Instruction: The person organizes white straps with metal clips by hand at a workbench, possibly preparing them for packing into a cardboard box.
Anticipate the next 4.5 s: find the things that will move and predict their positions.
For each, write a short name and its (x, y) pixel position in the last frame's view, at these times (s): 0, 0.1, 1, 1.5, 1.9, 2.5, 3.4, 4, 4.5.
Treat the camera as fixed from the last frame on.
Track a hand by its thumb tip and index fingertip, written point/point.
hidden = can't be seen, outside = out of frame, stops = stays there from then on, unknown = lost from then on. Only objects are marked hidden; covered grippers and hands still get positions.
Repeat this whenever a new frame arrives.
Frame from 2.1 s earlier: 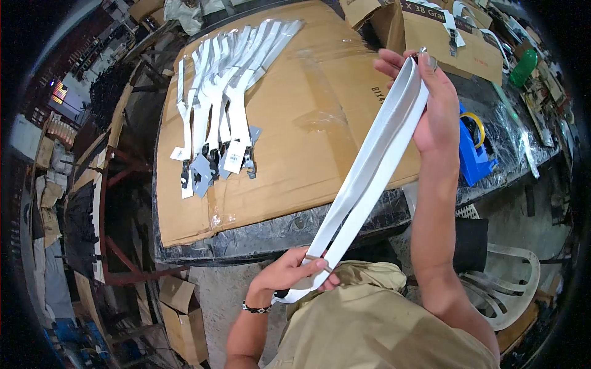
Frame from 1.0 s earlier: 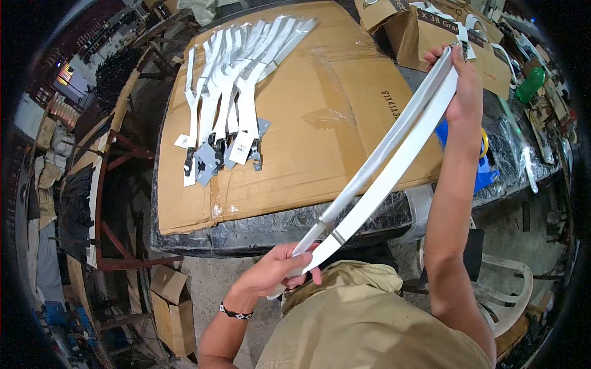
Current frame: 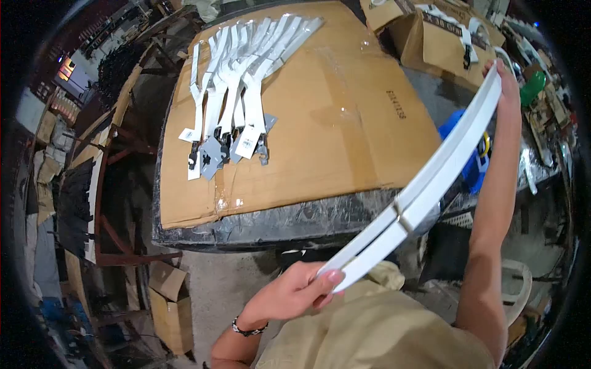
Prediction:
white Y-shaped suspenders with metal clips: (414, 208) (415, 210) (399, 226) (400, 241) (423, 270) (409, 225) (344, 190) (333, 108) (350, 96)
left hand: (337, 278)/(331, 301) (330, 287)/(323, 307) (304, 304)/(303, 319) (290, 309)/(288, 322) (288, 318)/(286, 332) (304, 299)/(305, 314) (234, 253)/(239, 251) (220, 32)/(225, 32) (335, 54)/(329, 54)
right hand: (496, 59)/(487, 61) (500, 63)/(492, 63) (516, 66)/(513, 64) (517, 60)/(513, 61) (515, 50)/(511, 51) (496, 15)/(496, 12) (465, 71)/(449, 74) (451, 157)/(443, 153) (393, 151)/(388, 151)

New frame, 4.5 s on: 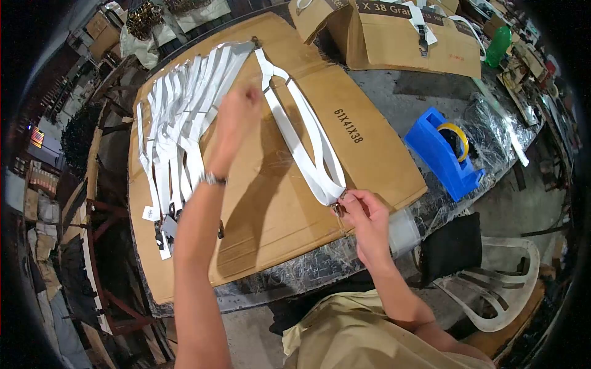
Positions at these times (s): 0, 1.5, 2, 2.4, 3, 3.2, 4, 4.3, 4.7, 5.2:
white Y-shaped suspenders with metal clips: (292, 134) (267, 135) (268, 148) (265, 161) stops
clear plastic sleeve: hidden hidden hidden (399, 230) (402, 239) (401, 235) (497, 235) (477, 302) (354, 262) (290, 301)
left hand: (260, 93)/(254, 94) (279, 240)/(265, 250) (281, 248)/(262, 269) (257, 248)/(256, 264) (353, 272)/(351, 267) (385, 263)/(391, 251) (390, 255)/(394, 241) (388, 257)/(395, 243) (348, 289)/(347, 253) (240, 289)/(252, 277)
right hand: (350, 196)/(345, 194) (409, 184)/(414, 180) (424, 199)/(427, 190) (415, 235)/(424, 231) (419, 222)/(425, 223) (416, 219)/(420, 217) unknown

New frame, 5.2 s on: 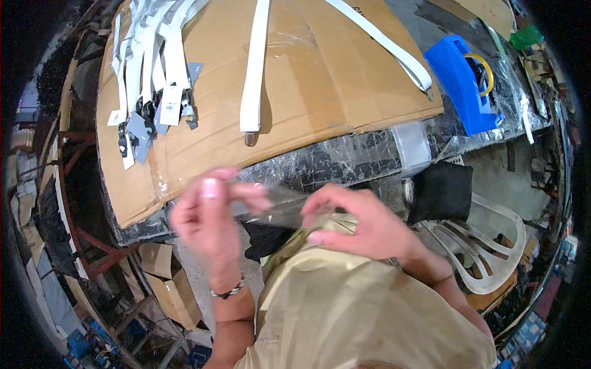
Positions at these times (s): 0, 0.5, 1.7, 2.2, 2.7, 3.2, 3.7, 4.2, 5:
white Y-shaped suspenders with metal clips: (257, 46) (257, 46) (257, 46) (257, 46) (257, 46) (257, 46) (257, 46) (263, 44) (260, 31)
clear plastic sleeve: (282, 205) (115, 305) (275, 224) (272, 227) (273, 223) (268, 225) (269, 215) (283, 204) (286, 195)
right hand: (316, 236)/(315, 217) (266, 281)/(247, 265) (288, 199)/(289, 193) (280, 201)/(281, 201) (284, 187)/(286, 188) (279, 187)/(281, 190) (282, 182)/(286, 182) (299, 174)/(301, 178) (306, 166)/(303, 170)

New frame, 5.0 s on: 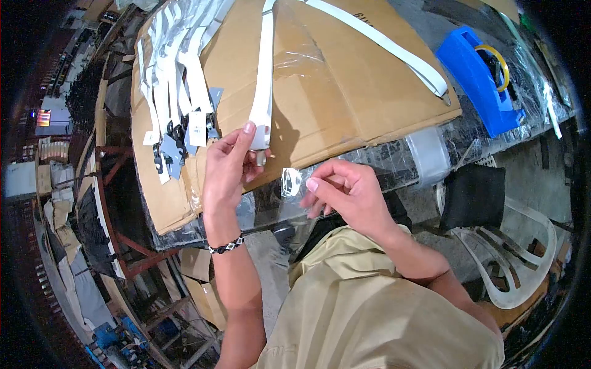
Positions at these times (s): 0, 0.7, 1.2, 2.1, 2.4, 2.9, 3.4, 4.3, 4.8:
white Y-shaped suspenders with metal clips: (266, 55) (262, 83) (259, 93) (261, 93) (259, 96) (260, 96) (261, 94) (262, 86) (265, 84)
clear plastic sleeve: (295, 210) (283, 217) (282, 217) (284, 222) stops
left hand: (255, 127)/(263, 132) (271, 144)/(266, 121) (276, 156)/(270, 133) (280, 159)/(273, 137) (277, 157)/(269, 132) (282, 164)/(272, 138) (284, 163)/(275, 139) (286, 154)/(280, 148) (291, 156)/(284, 148)
right hand: (312, 184)/(312, 187) (295, 194)/(296, 194) (294, 194)/(295, 195) (296, 193)/(297, 193) (296, 201)/(297, 199) (299, 197)/(299, 195) (299, 193)/(297, 195) (300, 183)/(301, 185) (296, 191)/(298, 198)

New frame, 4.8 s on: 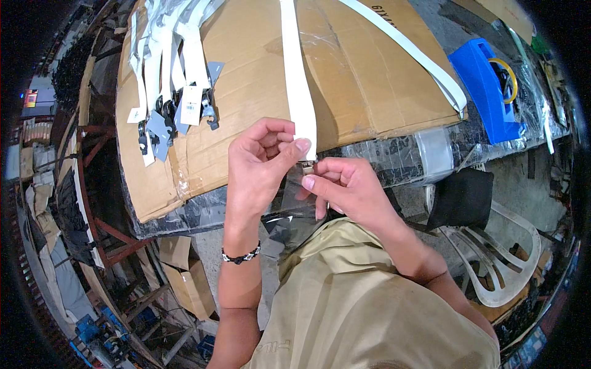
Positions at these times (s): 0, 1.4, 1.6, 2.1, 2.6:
white Y-shaped suspenders with metal clips: (293, 57) (292, 59) (288, 55) (289, 50) (276, 43)
clear plastic sleeve: (292, 217) (291, 203) (285, 196) (289, 196) (273, 160)
left hand: (304, 141)/(295, 133) (294, 122)/(282, 93) (286, 118)/(272, 89) (278, 112)/(273, 101) (271, 149)/(279, 158)
right hand: (307, 181)/(306, 189) (299, 140)/(296, 140) (297, 164)/(291, 161) (291, 134)/(288, 139) (277, 52)/(309, 63)

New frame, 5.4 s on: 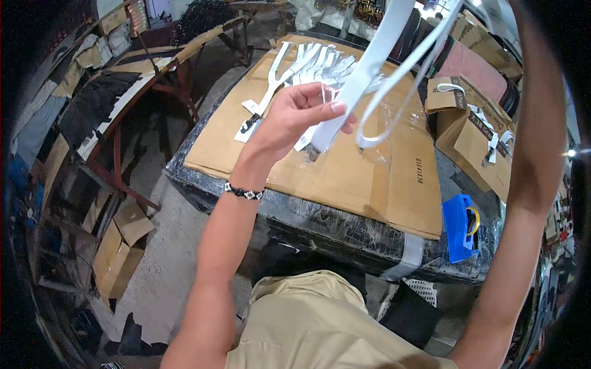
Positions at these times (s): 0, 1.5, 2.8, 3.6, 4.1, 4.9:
white Y-shaped suspenders with metal clips: (379, 51) (377, 69) (394, 91) (412, 141) (407, 154) (421, 155)
clear plastic sleeve: (344, 106) (350, 133) (371, 142) (308, 105) (362, 141) (375, 139)
left hand: (343, 106)/(348, 100) (389, 51)/(394, 57) (436, 31)/(436, 41) (397, 38)/(395, 45) (407, 104)/(404, 107) (367, 146)/(361, 128)

